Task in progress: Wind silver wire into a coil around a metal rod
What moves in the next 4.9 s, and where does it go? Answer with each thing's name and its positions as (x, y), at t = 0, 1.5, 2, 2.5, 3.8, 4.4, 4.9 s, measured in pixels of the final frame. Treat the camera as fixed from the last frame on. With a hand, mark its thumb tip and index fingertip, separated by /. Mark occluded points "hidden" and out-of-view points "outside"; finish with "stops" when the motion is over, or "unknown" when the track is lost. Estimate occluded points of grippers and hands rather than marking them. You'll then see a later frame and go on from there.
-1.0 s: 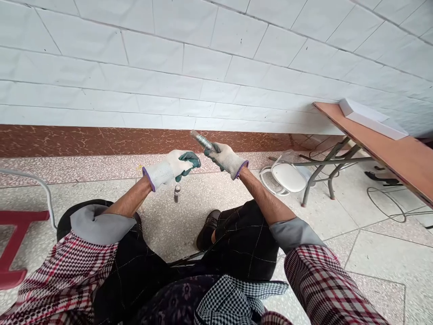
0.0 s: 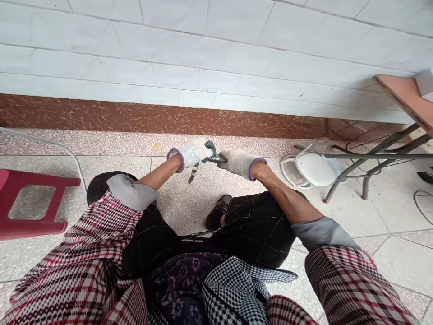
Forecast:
metal rod with silver wire coil: (216, 160) (226, 136) (223, 151) (221, 155) (223, 146) (225, 148) (223, 159)
metal pliers: (194, 172) (193, 174) (189, 174) (186, 174) (205, 174) (189, 169) (199, 171)
right hand: (220, 164)/(222, 162) (225, 145)/(229, 145) (225, 159)/(223, 159) (217, 158)/(220, 159) (218, 153)/(220, 153) (223, 158)/(222, 158) (218, 157)/(215, 157)

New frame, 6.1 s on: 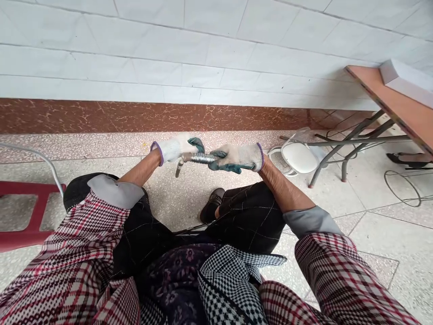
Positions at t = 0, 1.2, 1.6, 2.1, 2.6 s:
metal rod with silver wire coil: (206, 159) (210, 152) (209, 152) (218, 127) (207, 168)
metal pliers: (179, 167) hidden (181, 166) (193, 168) (187, 174)
right hand: (208, 168)/(214, 168) (211, 162)/(213, 162) (206, 158)/(209, 158) (214, 139)/(216, 138) (211, 178)/(214, 172)

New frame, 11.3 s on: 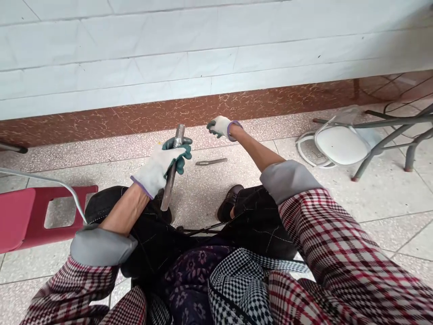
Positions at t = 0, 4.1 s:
metal rod with silver wire coil: (173, 166) (195, 130)
left hand: (191, 151)/(191, 144) (204, 143)/(207, 146)
right hand: (209, 134)/(207, 132) (204, 113)/(204, 114)

